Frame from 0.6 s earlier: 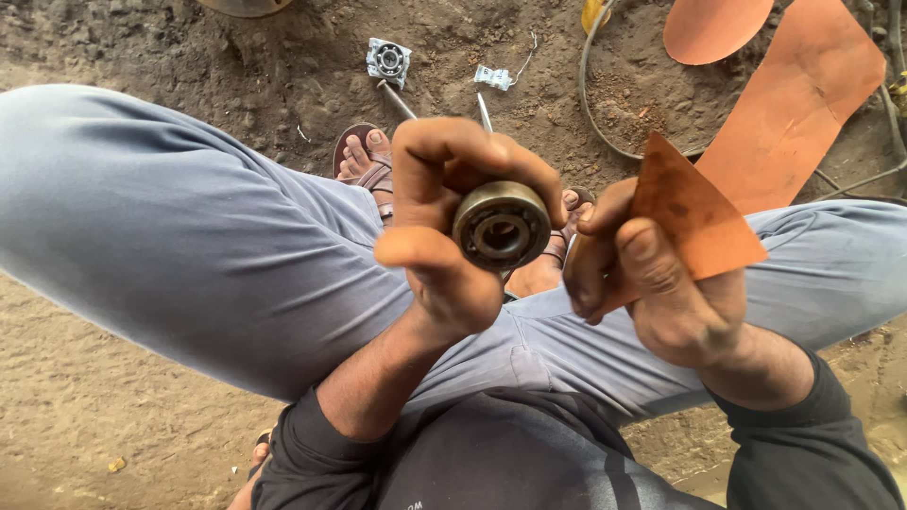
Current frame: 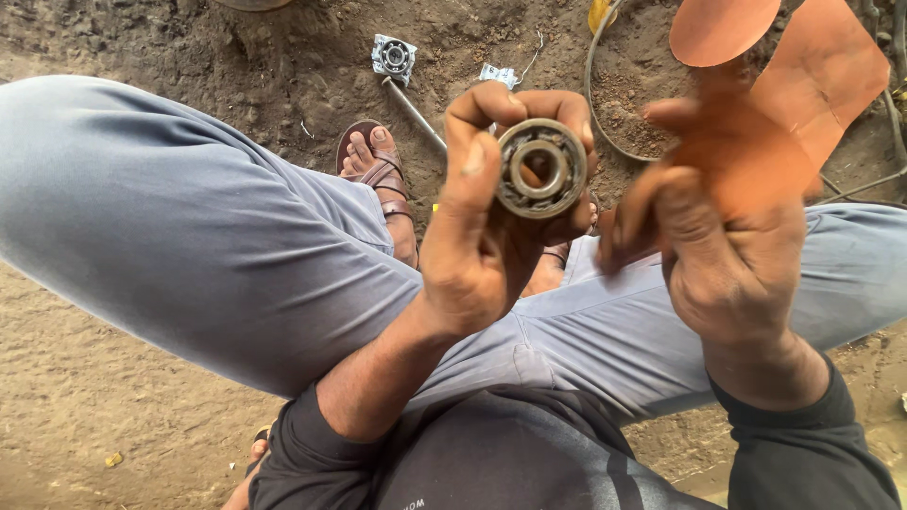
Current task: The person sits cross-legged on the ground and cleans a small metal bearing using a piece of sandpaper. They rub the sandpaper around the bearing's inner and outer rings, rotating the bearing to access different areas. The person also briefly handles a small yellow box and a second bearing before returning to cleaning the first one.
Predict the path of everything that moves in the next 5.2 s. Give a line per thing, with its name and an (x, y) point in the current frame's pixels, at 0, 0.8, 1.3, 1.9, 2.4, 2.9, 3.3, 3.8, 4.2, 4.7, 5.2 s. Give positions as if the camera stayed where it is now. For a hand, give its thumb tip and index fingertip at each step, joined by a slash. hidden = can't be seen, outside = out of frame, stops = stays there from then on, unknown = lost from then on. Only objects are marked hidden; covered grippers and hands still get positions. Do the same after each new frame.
grimy metal ball bearing: (540, 169) (521, 193) (533, 198) (533, 201) (535, 192) (530, 190) (538, 194) (558, 221) (559, 218) (563, 226) (564, 233)
small orange sandpaper piece: (737, 163) (717, 185) (658, 211) (655, 216) (641, 229) (657, 226) (624, 241) (644, 198) (641, 201) (647, 198) (640, 211)
left hand: (464, 156)/(514, 135) (417, 183)/(510, 158) (439, 187)/(519, 167) (438, 191)/(518, 170) (447, 192)/(515, 164) (451, 201)/(504, 162) (458, 209)/(513, 165) (467, 273)/(540, 174) (479, 273)/(537, 164) (460, 281)/(551, 184) (435, 262)/(558, 186)
right hand: (690, 179)/(648, 151) (674, 173)/(687, 169) (614, 199)/(642, 194) (616, 208)/(641, 210) (613, 212)/(635, 211) (612, 214)/(631, 220) (617, 225)/(618, 216) (649, 208)/(669, 188) (637, 215)/(663, 203) (643, 217)/(666, 204) (632, 224)/(657, 217)

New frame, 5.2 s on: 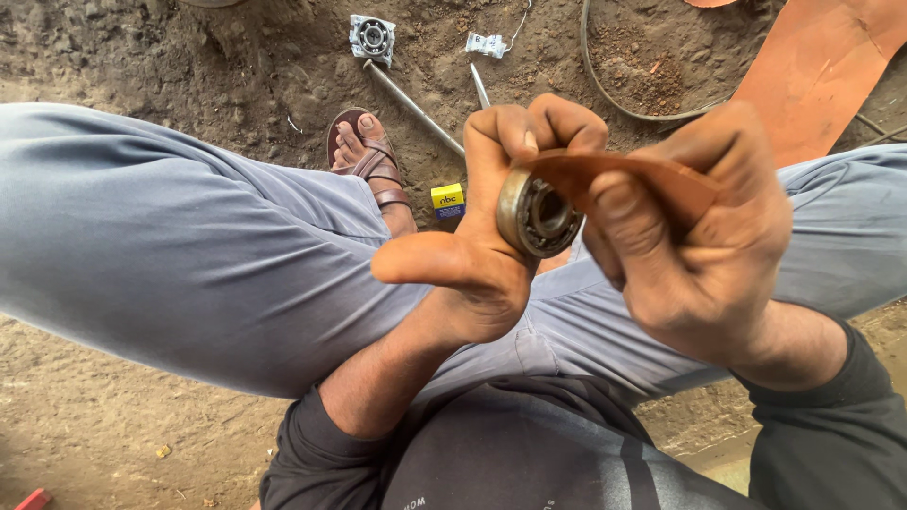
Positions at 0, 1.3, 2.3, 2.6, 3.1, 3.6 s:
grimy metal ball bearing: (540, 211) (527, 217) (426, 140) (443, 142) (460, 149) (510, 192)
small orange sandpaper piece: (624, 178) (596, 231) (526, 200) (613, 130) (650, 83) (610, 81)
left hand: (393, 259)/(535, 157) (347, 248)/(528, 188) (261, 135)/(411, 113) (281, 134)/(440, 114) (294, 132)/(456, 110) (315, 167)/(503, 155)
right hand: (614, 195)/(645, 182) (591, 222)/(628, 198) (534, 195)/(486, 184) (584, 164)/(556, 167) (615, 121)/(584, 96) (558, 164)/(554, 123)

